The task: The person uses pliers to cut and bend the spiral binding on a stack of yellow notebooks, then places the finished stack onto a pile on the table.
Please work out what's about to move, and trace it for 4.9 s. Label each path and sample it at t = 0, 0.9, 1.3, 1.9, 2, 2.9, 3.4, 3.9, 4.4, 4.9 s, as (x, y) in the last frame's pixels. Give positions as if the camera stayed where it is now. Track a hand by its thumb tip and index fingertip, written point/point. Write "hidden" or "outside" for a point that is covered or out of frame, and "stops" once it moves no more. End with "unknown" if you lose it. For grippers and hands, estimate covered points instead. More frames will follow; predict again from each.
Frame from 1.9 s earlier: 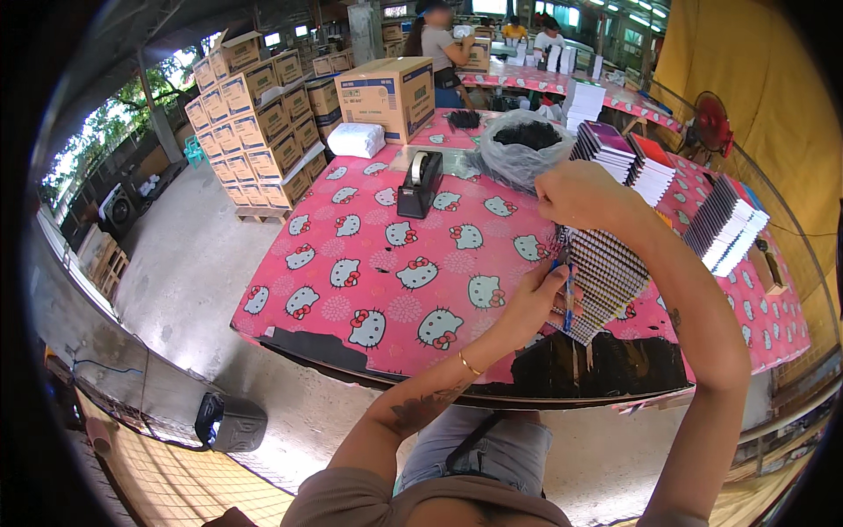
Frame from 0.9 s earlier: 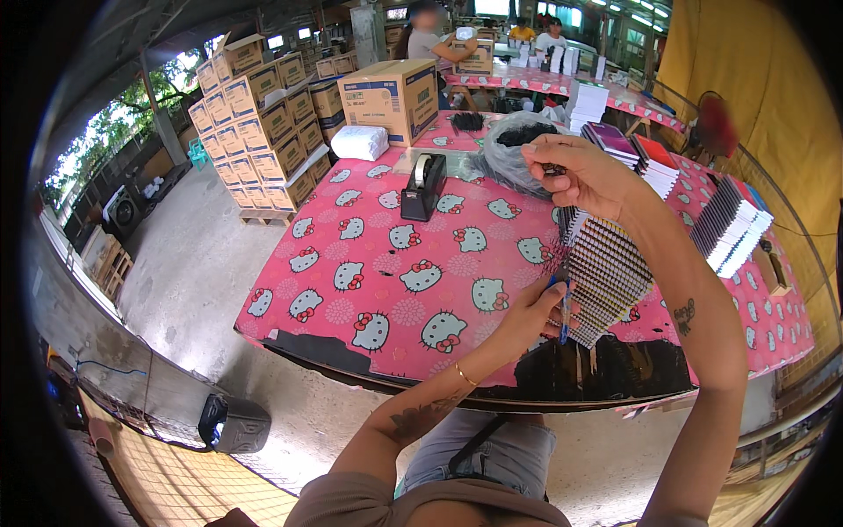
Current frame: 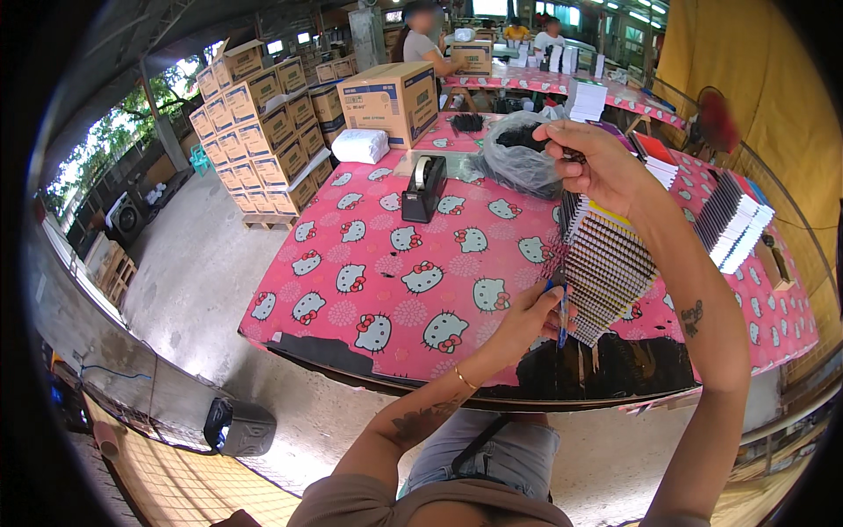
blue-handled pliers: (560, 300) (555, 304) (553, 309) (550, 314) (549, 314) (548, 321) (550, 324) (554, 310) (573, 283) (575, 276)
bunch of black spiral wire offcuts: (570, 155) hidden hidden (569, 172) (568, 174) hidden hidden hidden hidden hidden
left hand: (558, 287)/(568, 290) (553, 292)/(565, 295) (551, 298)/(562, 302) (548, 302)/(559, 309) (548, 303)/(559, 310) (555, 316)/(560, 317) (561, 319)/(566, 324) (546, 295)/(561, 305) (566, 264)/(581, 277) (571, 258)/(584, 271)
right hand: (555, 126)/(545, 142) (550, 135)/(544, 153) (548, 134)/(545, 158) (542, 148)/(536, 166) (540, 152)/(533, 168) (543, 172)/(530, 177) (541, 164)/(531, 173) (540, 179)/(539, 180) (553, 226)/(555, 213) (566, 229)/(562, 215)

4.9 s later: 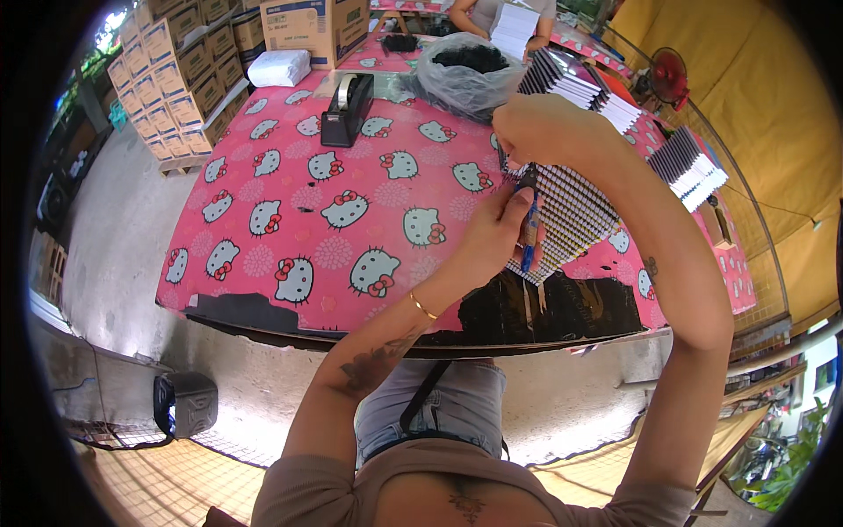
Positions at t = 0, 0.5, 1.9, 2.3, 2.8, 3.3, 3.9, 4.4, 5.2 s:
blue-handled pliers: (529, 211) (529, 220) (522, 233) (517, 228) (513, 231) (510, 235) (504, 239) (502, 243) (499, 252)
left hand: (528, 191)/(538, 206) (526, 201)/(534, 217) (522, 217)/(527, 231) (522, 217)/(525, 227) (515, 218)/(520, 228) (513, 223)/(516, 234) (507, 228)/(511, 238) (503, 230)/(508, 239) (502, 242)/(504, 254)
right hand: (520, 157)/(516, 140) (503, 157)/(512, 140) (504, 179)/(503, 160) (509, 174)/(509, 162) (504, 173)/(501, 170) (498, 178)/(497, 175) (491, 179)/(491, 177) (487, 188)/(488, 185) (484, 191)/(483, 189)

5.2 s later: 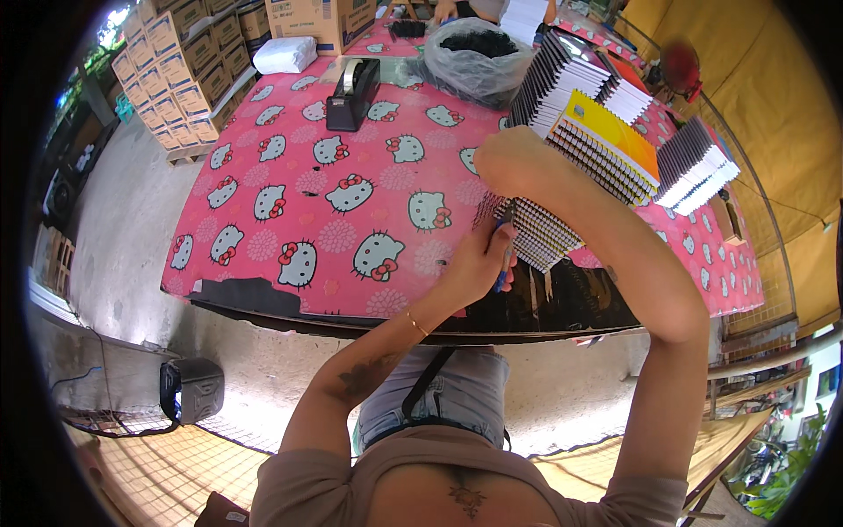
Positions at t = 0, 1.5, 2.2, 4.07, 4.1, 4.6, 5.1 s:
blue-handled pliers: (506, 237) (499, 240) (497, 248) (492, 256) stops
left hand: (509, 228)/(511, 240) (500, 230)/(504, 242) (497, 240)/(501, 247) (488, 240)/(495, 252) stops
right hand: (491, 175)/(490, 173) (487, 186)/(481, 182) (484, 193)/(480, 188) (469, 208)/(467, 207) stops

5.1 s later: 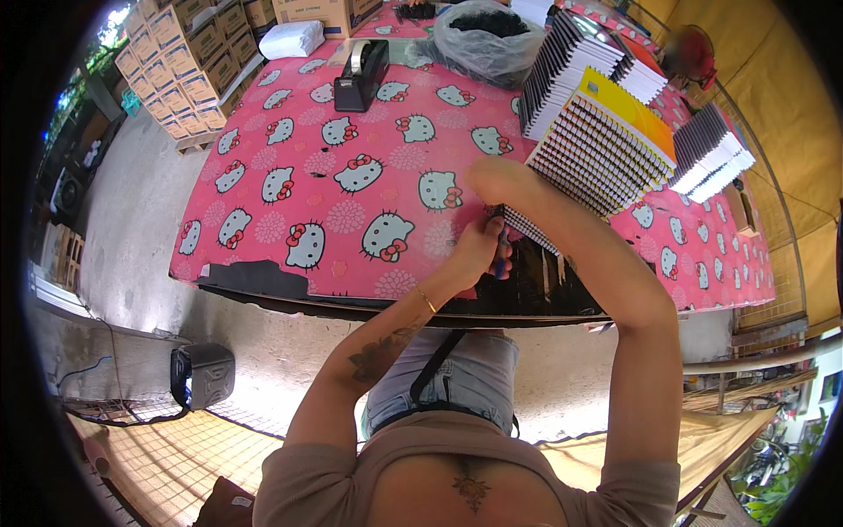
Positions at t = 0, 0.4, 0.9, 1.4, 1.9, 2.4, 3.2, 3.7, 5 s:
blue-handled pliers: (499, 238) (501, 244) (505, 248) (504, 251) (494, 251) (306, 190) (339, 179) (409, 166) (542, 157)
left hand: (500, 218)/(506, 232) (496, 224)/(505, 235) (498, 228)/(508, 243) (495, 231)/(507, 248) (493, 230)/(500, 249) (305, 178)/(322, 182) (320, 182)/(331, 188) (399, 164)/(414, 152) (537, 163)/(539, 149)
right hand: (483, 190)/(480, 187) (483, 195)/(479, 192) (484, 200)/(479, 196) (484, 202)/(478, 199) (479, 198)/(477, 195) (411, 151)/(412, 150) (422, 108)/(415, 113) (656, 114)/(650, 40) (590, 143)/(579, 110)

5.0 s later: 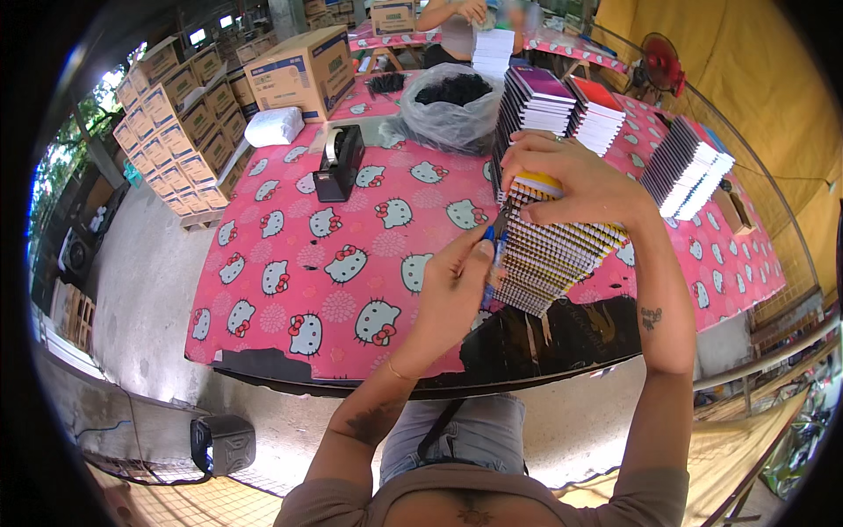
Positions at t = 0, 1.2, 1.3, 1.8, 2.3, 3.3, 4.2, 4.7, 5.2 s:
blue-handled pliers: (497, 240) (485, 252) (495, 261) (481, 257) (490, 271) (478, 284) (486, 271) (485, 274) (482, 279)
left hand: (490, 249)/(495, 230) (480, 261)/(485, 246) (476, 261)/(489, 250) (480, 264)/(480, 239) (495, 276)/(493, 244) (478, 291)/(483, 267) (476, 269)/(490, 258) (469, 277)/(483, 265) (467, 281)/(481, 270)

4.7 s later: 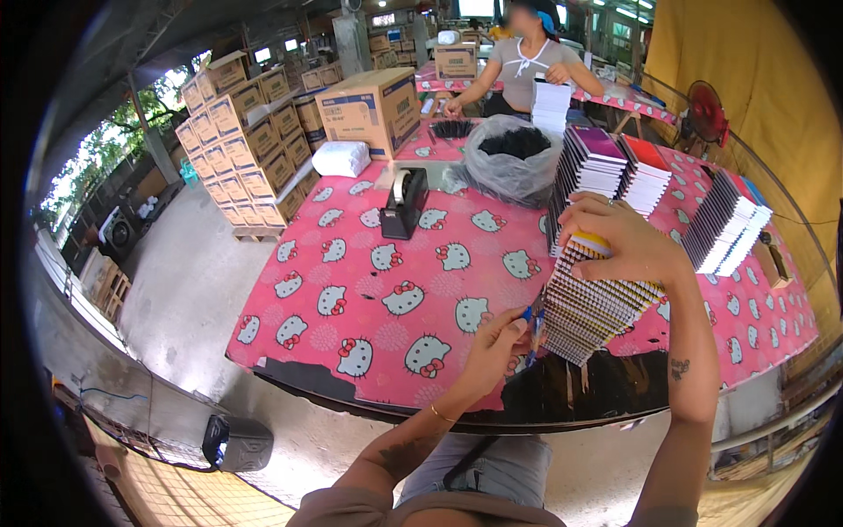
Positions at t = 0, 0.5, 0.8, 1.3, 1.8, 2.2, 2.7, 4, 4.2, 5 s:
blue-handled pliers: (533, 320) (531, 324) (530, 325) (523, 323) (506, 324) (485, 323) (476, 326) (540, 318) (534, 320) (538, 330)
left hand: (519, 321)/(532, 311) (516, 325)/(530, 316) (516, 327)/(529, 319) (508, 325)/(523, 316) (490, 327)/(502, 316) (467, 325)/(482, 314) (458, 328)/(473, 318) (525, 313)/(539, 306) (536, 324)/(534, 297) (523, 324)/(536, 314)

